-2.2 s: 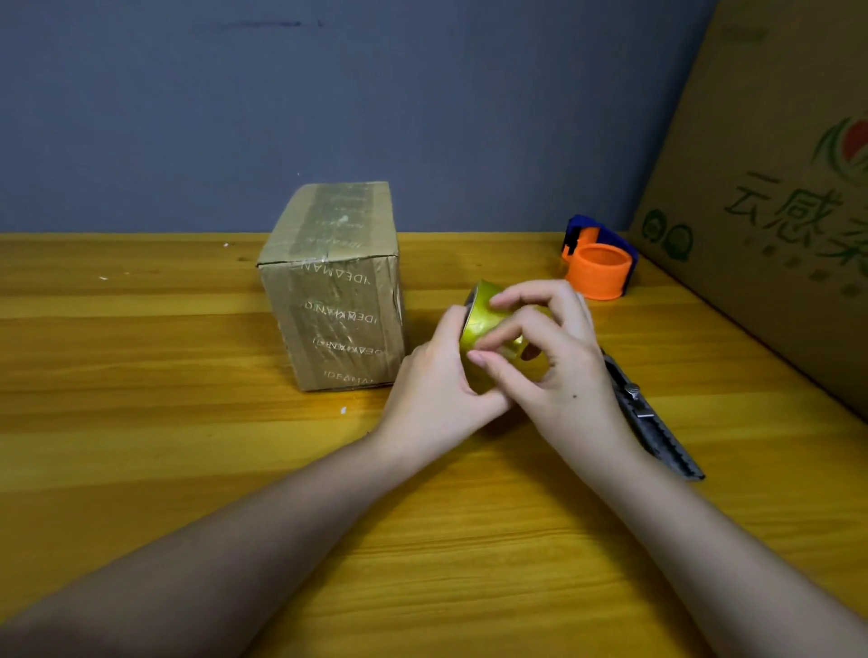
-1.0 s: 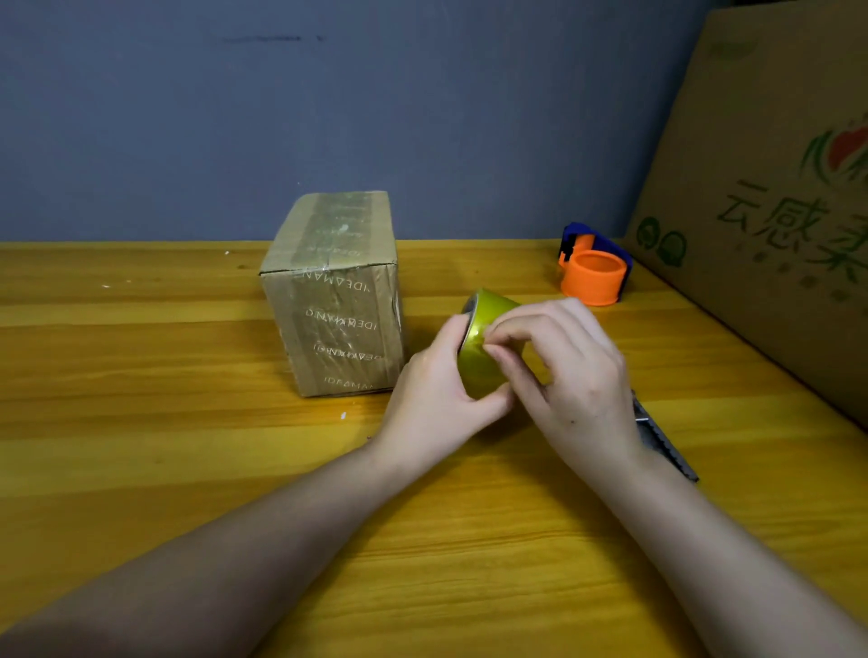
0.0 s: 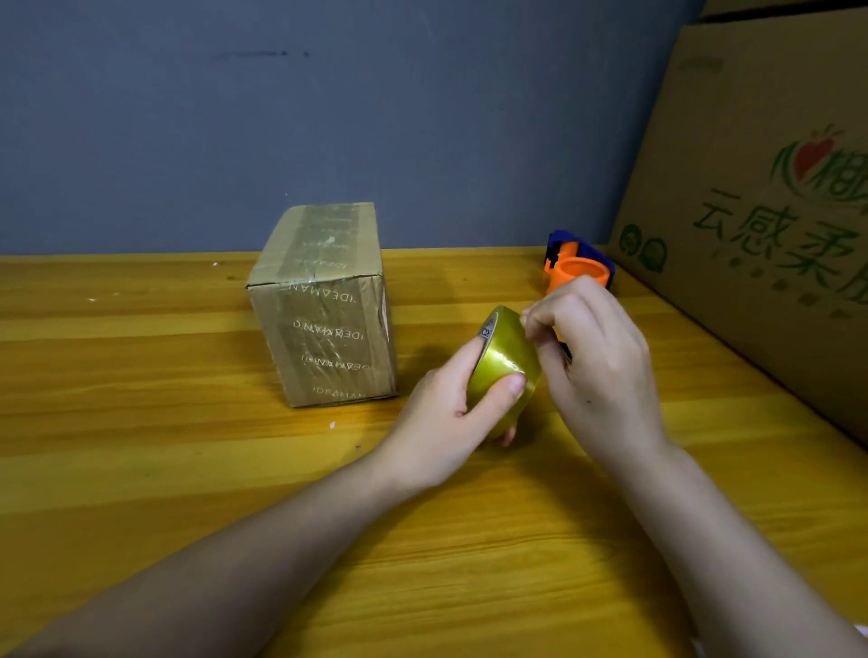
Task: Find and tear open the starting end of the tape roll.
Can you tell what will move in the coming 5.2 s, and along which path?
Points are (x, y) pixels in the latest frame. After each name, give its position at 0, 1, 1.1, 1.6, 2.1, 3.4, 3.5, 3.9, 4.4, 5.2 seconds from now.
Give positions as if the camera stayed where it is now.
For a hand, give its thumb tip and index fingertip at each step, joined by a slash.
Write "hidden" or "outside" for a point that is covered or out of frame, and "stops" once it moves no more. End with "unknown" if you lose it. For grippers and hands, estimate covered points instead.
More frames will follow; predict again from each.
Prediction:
yellowish clear tape roll: (503, 364) (487, 364) (487, 364) (487, 367) (477, 343) (456, 339) (451, 346) (455, 361) (490, 345) (477, 404)
left hand: (524, 374)/(525, 372) (502, 360)/(497, 373) (505, 360)/(498, 371) (509, 354)/(502, 368) (503, 340)/(489, 354) (469, 275)/(476, 313) (465, 283)/(474, 319) (474, 294)/(493, 329) (479, 255)/(444, 244) (474, 251)/(471, 254)
right hand: (543, 325)/(534, 328) (517, 313)/(512, 317) (516, 315)/(517, 318) (515, 315)/(523, 323) (504, 295)/(511, 301) (458, 164)/(478, 174) (443, 174)/(462, 183) (434, 189)/(454, 197) (462, 193)/(479, 203) (467, 226)/(478, 238)

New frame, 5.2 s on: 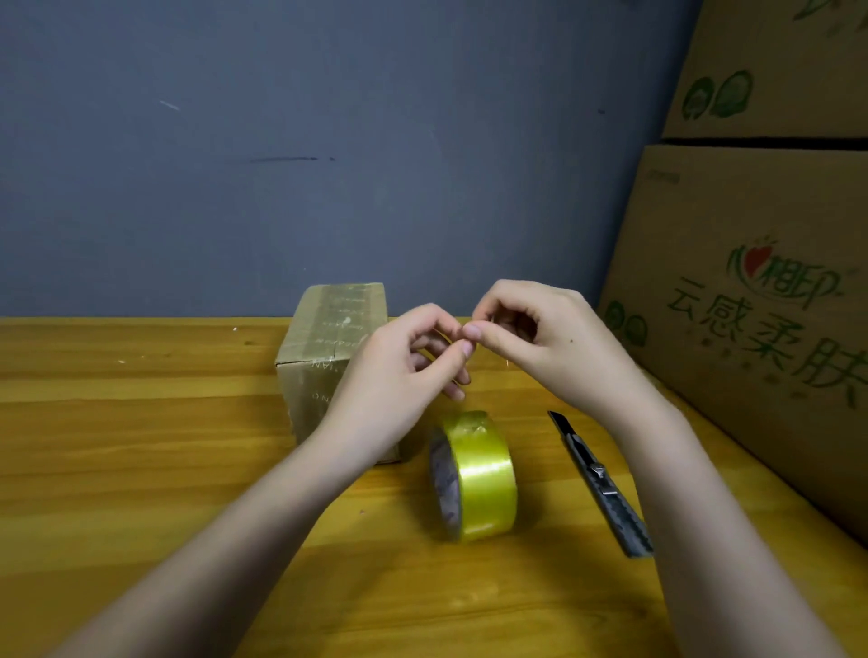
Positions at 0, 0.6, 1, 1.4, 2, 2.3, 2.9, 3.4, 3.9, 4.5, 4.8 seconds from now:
yellowish clear tape roll: (472, 476) (467, 472) (467, 470) (463, 455) (461, 473) (470, 462) (462, 456) (467, 465) (457, 471) (472, 463) (472, 464)
left hand: (470, 342)/(468, 347) (466, 339)/(463, 348) (457, 329)/(456, 351) (461, 324)/(451, 345) (459, 326)/(456, 354) (459, 320)/(459, 341) (455, 323)/(451, 351) (447, 313)/(431, 348) (480, 341)/(478, 334) (480, 339)/(472, 349) (481, 339)/(475, 343)
right hand: (465, 326)/(474, 332) (484, 341)/(489, 316) (492, 344)/(503, 327) (494, 342)/(523, 327) (494, 339)/(516, 337) (494, 350)/(488, 345) (477, 345)/(476, 338) (481, 344)/(482, 342) (484, 342)/(484, 340) (479, 349)/(478, 324) (480, 346)/(475, 346)

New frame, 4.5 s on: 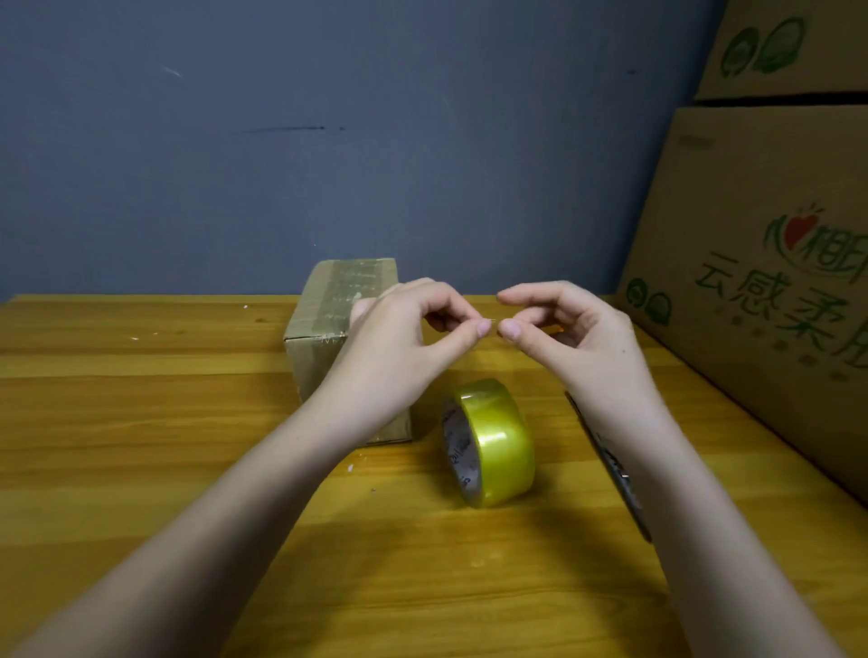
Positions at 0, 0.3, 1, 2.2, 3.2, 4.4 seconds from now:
yellowish clear tape roll: (487, 444) (488, 444) (491, 445) (478, 410) (479, 420) (502, 450)
left hand: (498, 313)/(488, 325) (498, 313)/(492, 318) (489, 378)/(456, 383) (497, 395)/(496, 420) (494, 406)/(494, 442) (513, 539)/(507, 466)
right hand: (496, 324)/(495, 298) (496, 322)/(491, 321) (506, 314)/(498, 317) (493, 323)/(494, 335) (495, 352)/(469, 354) (494, 339)/(450, 392)

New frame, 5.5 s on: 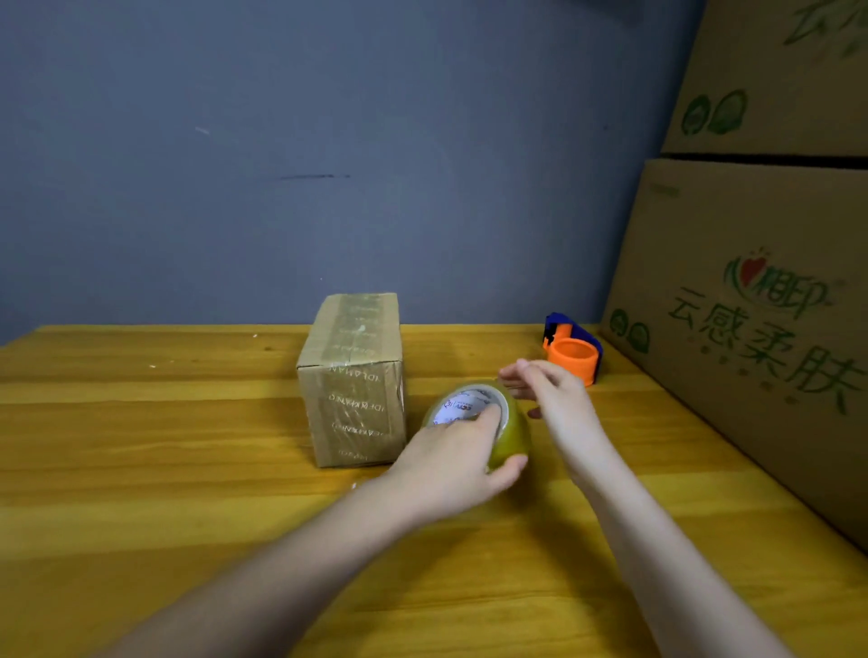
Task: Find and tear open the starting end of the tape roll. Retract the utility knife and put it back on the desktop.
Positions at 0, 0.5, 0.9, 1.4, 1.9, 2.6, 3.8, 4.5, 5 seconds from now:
yellowish clear tape roll: (477, 426) (498, 346) (505, 345) (510, 355) (513, 357) stops
black and silver utility knife: hidden (599, 486) (599, 486) (599, 486) (599, 486) (605, 488) (480, 390) (483, 402) (477, 408)
left hand: (529, 450)/(503, 416) (524, 372)/(523, 343) (514, 366)/(519, 345) (512, 366)/(521, 348) (531, 389)/(530, 350) (622, 465)/(625, 459) (475, 406)/(486, 428) (487, 416)/(504, 426) (484, 427)/(503, 429)
right hand: (518, 359)/(496, 369) (527, 336)/(530, 324) (533, 344)/(539, 334) (530, 360)/(541, 350) (541, 365)/(545, 354) (595, 453)/(610, 456) (474, 391)/(475, 385) (477, 390)/(464, 398) (470, 400)/(457, 394)

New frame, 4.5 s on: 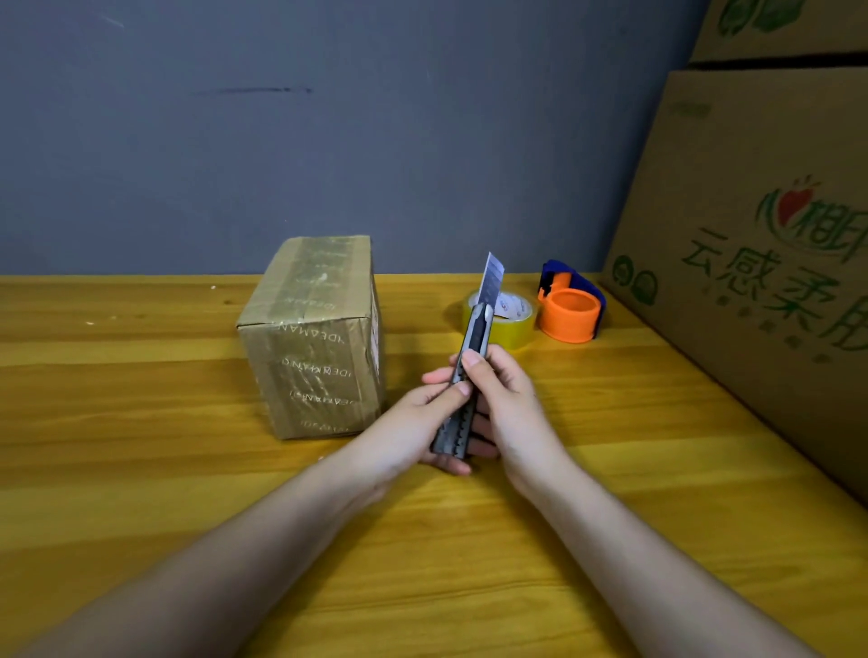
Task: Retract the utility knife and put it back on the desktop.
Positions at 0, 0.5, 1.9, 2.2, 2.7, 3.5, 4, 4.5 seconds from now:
black and silver utility knife: (471, 364) (464, 370) (451, 378) (451, 379) (450, 368) (474, 347) (454, 343) (447, 346)
left hand: (475, 381)/(495, 392) (471, 393)/(494, 395) (465, 434)/(477, 387) (462, 442)/(474, 386) (467, 429)/(471, 387) (489, 404)/(462, 337) (463, 376)/(453, 360) (450, 379)/(434, 356)
right hand: (464, 351)/(448, 361) (455, 363)/(441, 355) (440, 409)/(432, 365) (440, 405)/(432, 368) (442, 402)/(439, 372) (462, 350)/(489, 323) (455, 343)/(449, 341) (457, 352)/(446, 350)

